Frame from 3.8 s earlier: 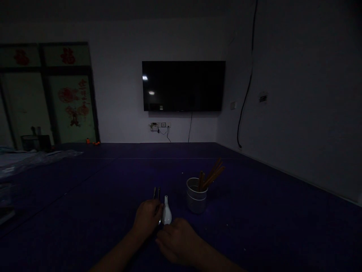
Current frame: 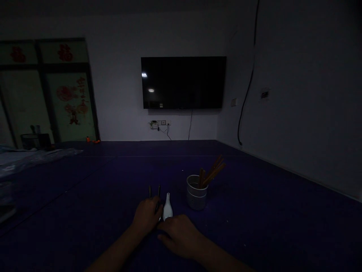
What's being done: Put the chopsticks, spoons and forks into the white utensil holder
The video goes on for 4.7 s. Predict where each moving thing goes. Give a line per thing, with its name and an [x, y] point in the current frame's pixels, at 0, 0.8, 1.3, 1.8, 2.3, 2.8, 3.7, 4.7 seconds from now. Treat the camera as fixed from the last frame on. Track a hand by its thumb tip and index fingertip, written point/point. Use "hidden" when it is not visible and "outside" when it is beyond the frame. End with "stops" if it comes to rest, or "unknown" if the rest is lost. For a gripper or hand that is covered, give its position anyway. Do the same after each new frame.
metal fork: [150, 196] [150, 196] [149, 196] [149, 194] [148, 193] [148, 193] [149, 192] [161, 185]
left hand: [161, 206]/[160, 207] [158, 204]/[157, 205] [157, 203]/[156, 204] [154, 201]/[151, 200] [153, 203]/[150, 197] [153, 203]/[150, 197] [151, 205]/[150, 197] [159, 202]/[165, 190]
right hand: [159, 239]/[159, 235] [160, 239]/[159, 235] [159, 239]/[159, 234] [160, 239]/[159, 235] [159, 239]/[158, 234] [160, 239]/[158, 233] [160, 238]/[159, 234] [164, 219]/[162, 220]

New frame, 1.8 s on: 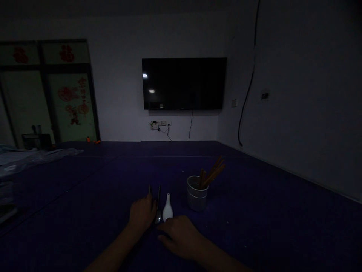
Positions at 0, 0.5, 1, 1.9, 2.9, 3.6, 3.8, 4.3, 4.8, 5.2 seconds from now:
metal fork: [149, 195] [149, 193] [148, 193] [149, 192] [162, 186] [170, 190] [172, 192] [175, 196] stops
left hand: [154, 202]/[151, 201] [153, 203]/[150, 198] [153, 203]/[150, 198] [151, 205]/[150, 197] [160, 202]/[165, 190] [165, 209]/[166, 211] [165, 212]/[167, 213] [169, 216]/[171, 215] [168, 216]/[165, 217] [166, 215]/[169, 217]
right hand: [160, 240]/[159, 235] [160, 239]/[159, 235] [160, 239]/[158, 234] [160, 239]/[159, 235] [165, 220]/[162, 221] [171, 208]/[167, 207] [172, 207]/[168, 200] [171, 211]/[166, 205] [165, 220]/[161, 219] [174, 200]/[170, 197]

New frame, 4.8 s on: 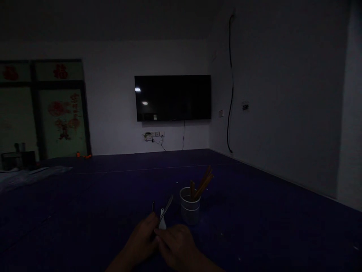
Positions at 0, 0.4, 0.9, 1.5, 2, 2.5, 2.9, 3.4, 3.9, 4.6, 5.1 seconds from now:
metal fork: [165, 212] [167, 212] [184, 204] [189, 196] [192, 196] [192, 198] [193, 197] [193, 197] [193, 197] hidden hidden
long metal spoon: [153, 208] [153, 208] [153, 208] [153, 208] [153, 208] [153, 208] [153, 208] [153, 208] [151, 220] stops
left hand: [162, 233]/[159, 235] [160, 232]/[163, 235] [160, 230]/[161, 225] [153, 213]/[153, 217] [154, 214]/[154, 219] [153, 214]/[153, 220] [153, 214]/[153, 220] [151, 219]/[149, 228] [155, 221]/[149, 233] [152, 225]/[150, 234] [150, 223]/[149, 232]
right hand: [158, 239]/[154, 238] [167, 216]/[164, 212] [181, 208]/[178, 213] [190, 197]/[187, 195] [190, 195]/[192, 198] [189, 196]/[192, 203] [190, 201]/[189, 192] [160, 243]/[156, 233] [163, 241]/[159, 228] stops

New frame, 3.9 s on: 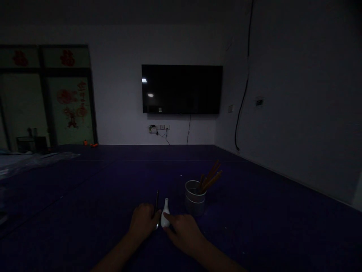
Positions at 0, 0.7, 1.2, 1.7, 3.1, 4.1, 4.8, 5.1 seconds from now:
long metal spoon: [157, 209] [156, 208] [157, 206] [162, 189] [202, 191] [214, 182] [209, 185] [207, 185]
left hand: [159, 210]/[153, 220] [156, 213]/[154, 221] [154, 211]/[153, 219] [156, 201]/[156, 209] [161, 208]/[165, 194] [161, 209]/[166, 199] [163, 210]/[168, 202] [163, 210]/[168, 202]
right hand: [167, 229]/[163, 216] [167, 229]/[163, 216] [167, 229]/[163, 215] [167, 217]/[165, 204] [197, 189]/[190, 188] [220, 176]/[210, 181] [202, 180]/[204, 189] [201, 182]/[204, 190]

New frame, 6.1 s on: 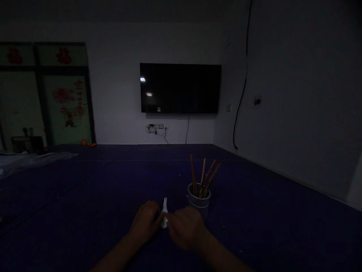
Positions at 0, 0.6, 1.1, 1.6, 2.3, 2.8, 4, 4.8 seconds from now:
right hand: [171, 222]/[167, 217] [163, 228]/[162, 215] [166, 226]/[164, 214] [166, 226]/[164, 215] [167, 223]/[169, 224] stops

